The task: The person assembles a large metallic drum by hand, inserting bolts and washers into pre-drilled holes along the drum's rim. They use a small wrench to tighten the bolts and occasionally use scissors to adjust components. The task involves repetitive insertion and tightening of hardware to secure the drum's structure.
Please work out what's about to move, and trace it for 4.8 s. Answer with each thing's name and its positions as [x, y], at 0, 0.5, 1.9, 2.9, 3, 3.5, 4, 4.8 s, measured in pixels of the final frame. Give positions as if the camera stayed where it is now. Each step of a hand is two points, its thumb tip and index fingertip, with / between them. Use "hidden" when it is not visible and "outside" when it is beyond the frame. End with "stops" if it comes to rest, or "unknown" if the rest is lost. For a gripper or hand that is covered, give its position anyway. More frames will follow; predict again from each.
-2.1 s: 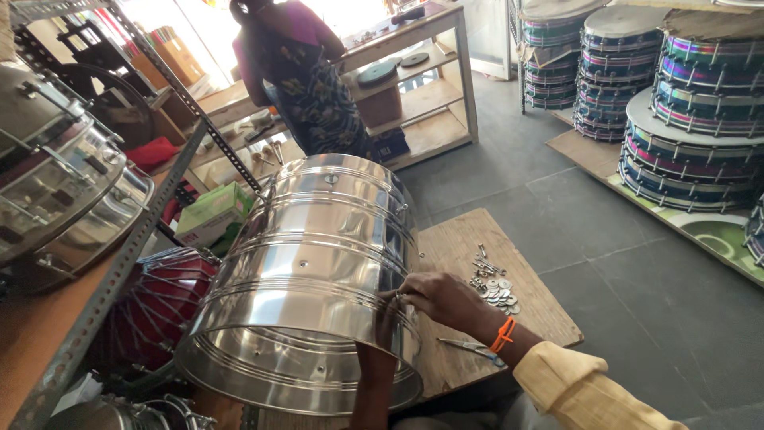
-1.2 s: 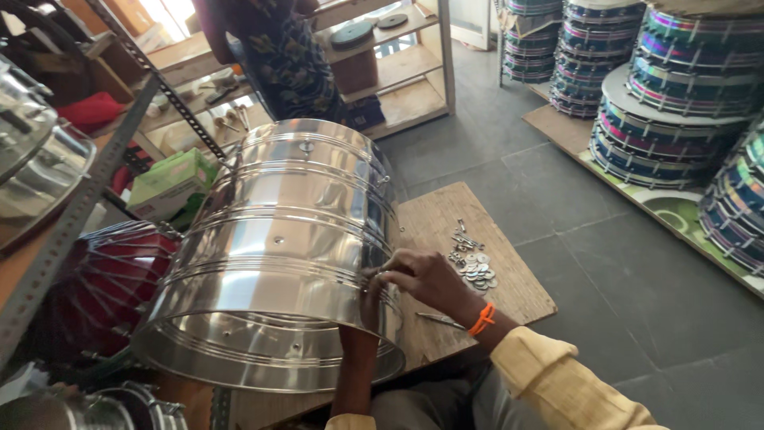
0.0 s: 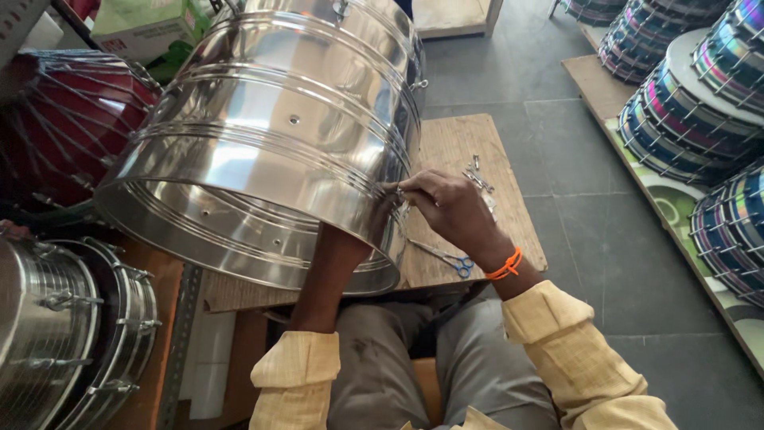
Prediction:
left hand: [388, 203]/[390, 189] [395, 201]/[393, 193] [397, 206]/[400, 195] [370, 200]/[401, 199] [369, 202]/[399, 198] [386, 217]/[400, 207] [397, 196]/[405, 191] [395, 182]/[400, 175]
right hand: [407, 197]/[405, 187] [409, 199]/[410, 191] [407, 198]/[408, 191] [411, 178]/[423, 199] [411, 174]/[418, 198] [415, 195]/[423, 186] [408, 193]/[419, 184] [412, 173]/[422, 197]

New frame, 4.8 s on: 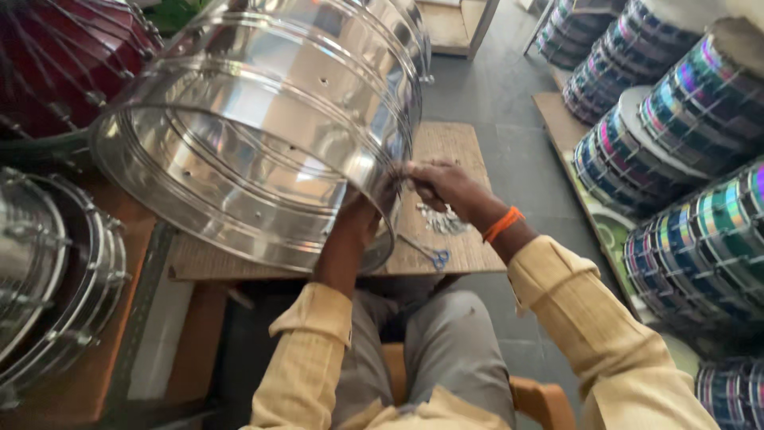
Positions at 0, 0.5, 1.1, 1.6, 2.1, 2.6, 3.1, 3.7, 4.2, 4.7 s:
large shiny steel drum shell: [269, 125] [269, 125] [269, 125] [269, 125] [269, 125] [269, 125] [269, 125] [266, 114] [294, 89] [273, 94]
steel eye bolt: [403, 171] hidden hidden [299, 46] stops
left hand: [393, 174]/[397, 168] [268, 341]/[262, 325] [197, 344]/[158, 338] [204, 286]/[165, 279] unknown
right hand: [411, 167]/[418, 192] [468, 263]/[467, 260] [496, 253]/[500, 254] [499, 264]/[508, 277] [446, 260]/[452, 259] [492, 326]/[473, 298] [458, 228]/[449, 214] [400, 265]/[400, 259] [384, 291]/[387, 264] [423, 236]/[426, 230]

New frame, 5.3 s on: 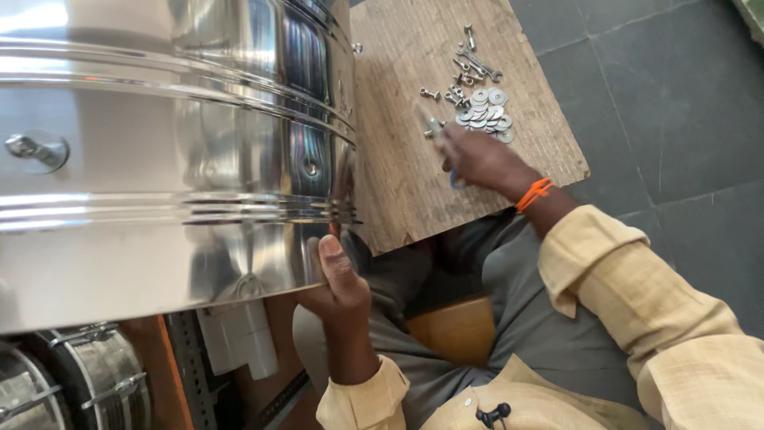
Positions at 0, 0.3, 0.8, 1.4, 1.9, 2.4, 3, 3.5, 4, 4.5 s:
large shiny steel drum shell: [177, 149] [155, 140] [143, 139] [147, 138] [145, 138] [146, 145] [150, 115] [149, 113] [135, 98] [148, 143]
blue-handled scissors: [439, 137] [431, 159] [362, 182] [354, 197] [379, 149] [358, 181] [355, 200] [351, 218] [384, 154] [342, 193]
left hand: [326, 240]/[339, 235] [337, 247]/[304, 218] [358, 244]/[342, 229] [351, 249]/[334, 215] [346, 256]/[311, 224] [360, 253]/[359, 248] [374, 240]/[382, 250] [370, 244]/[351, 215] [369, 236]/[367, 235] [365, 241]/[369, 237]
right hand: [443, 152]/[446, 152] [449, 172]/[413, 138] [414, 176]/[376, 176] [398, 217]/[362, 187] [394, 137]/[366, 138] [393, 164]/[405, 160] [258, 158]/[261, 166] [400, 221]/[394, 199] [385, 141]/[387, 135] [403, 178]/[379, 157]

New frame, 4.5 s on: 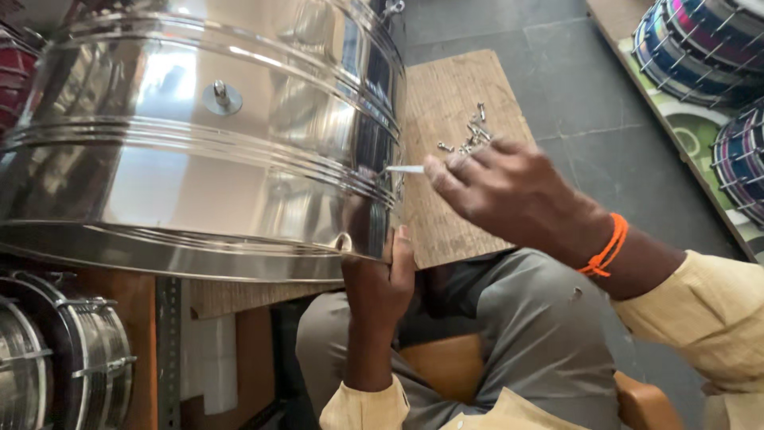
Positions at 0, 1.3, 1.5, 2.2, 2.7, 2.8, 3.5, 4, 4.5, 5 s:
large shiny steel drum shell: [209, 134] [201, 147] [210, 143] [241, 145] [292, 138] [298, 144] [273, 149] [266, 136] [293, 144] [293, 144]
blue-handled scissors: [415, 170] hidden hidden [465, 201] [453, 212] stops
steel eye bolt: [445, 147] [445, 147] [445, 147] [445, 147] [445, 147] [445, 147] [445, 147] [459, 129] [513, 171] [450, 274]
left hand: [401, 232]/[402, 231] [414, 235]/[410, 251] [416, 233]/[410, 250] [411, 245]/[384, 214] [395, 267]/[372, 226] [362, 254]/[357, 217] [326, 241]/[331, 228] [315, 242]/[315, 241] [405, 284]/[395, 270] [461, 284]/[451, 268]
right hand: [448, 180]/[433, 160] [412, 166]/[413, 163] [390, 139]/[389, 137] [475, 206]/[476, 199] [475, 158]/[474, 153] [492, 149]/[491, 146] [455, 149]/[452, 134] [458, 137]/[453, 127] [521, 170]/[520, 171] [465, 263]/[461, 260]

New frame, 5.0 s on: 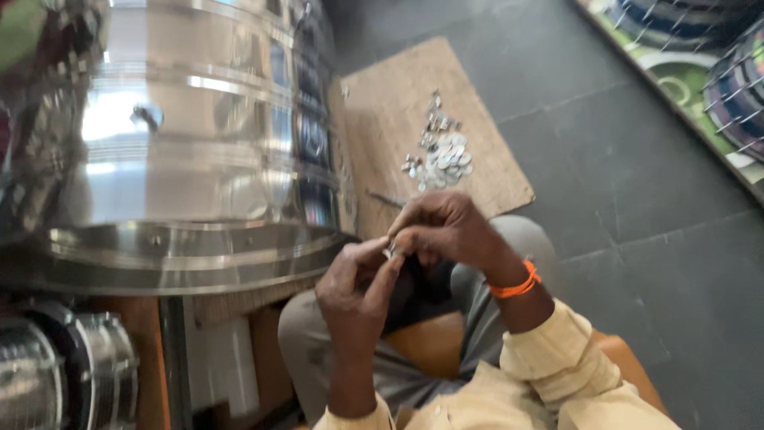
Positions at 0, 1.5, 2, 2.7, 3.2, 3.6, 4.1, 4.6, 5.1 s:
steel eye bolt: [392, 248] hidden hidden hidden hidden hidden hidden hidden [448, 229]
flat metal washer: hidden hidden hidden hidden hidden hidden [460, 140] [431, 214] [445, 224]
left hand: [396, 256]/[385, 242] [411, 256]/[423, 255] [435, 258]/[444, 263] [431, 256]/[440, 261] [428, 255]/[437, 259] [426, 254]/[433, 256] [428, 255]/[433, 257] [414, 244]/[418, 237] [411, 242]/[413, 245]
right hand: [402, 237]/[399, 235] [468, 106]/[454, 98] [485, 128]/[483, 123] [466, 140]/[471, 134] [472, 136]/[473, 140] [475, 152]/[468, 140] [463, 141]/[471, 141] [434, 201]/[441, 209] [449, 239]/[429, 218]

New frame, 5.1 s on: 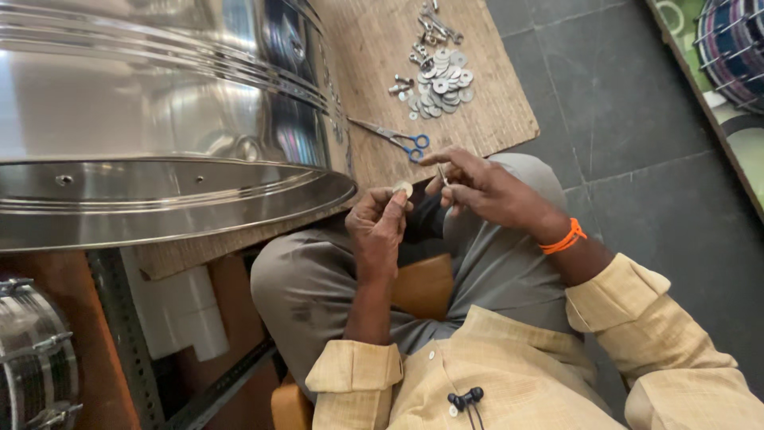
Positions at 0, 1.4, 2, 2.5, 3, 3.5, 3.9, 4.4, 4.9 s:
steel eye bolt: [444, 179] [415, 188] [304, 51] [290, 66] [288, 77] [290, 78] [299, 70] [307, 93] [302, 81]
flat metal washer: [441, 173] [410, 188] [300, 54] [285, 66] [280, 76] [283, 79] [291, 71] [301, 93] [296, 81]
left hand: [399, 194]/[401, 197] [410, 203]/[409, 198] [292, 244]/[280, 223] [238, 205]/[235, 195] [263, 141]/[270, 117] [275, 116]/[272, 100] [263, 120]/[259, 106] [287, 122]/[283, 105] [288, 107]/[293, 104]
right hand: [445, 192]/[422, 166] [426, 193]/[426, 185] [322, 59]/[313, 38] [298, 66]/[295, 49] [297, 84]/[292, 64] [296, 88]/[303, 72] [303, 79]/[301, 64] [315, 104]/[307, 79] [306, 96]/[315, 76]

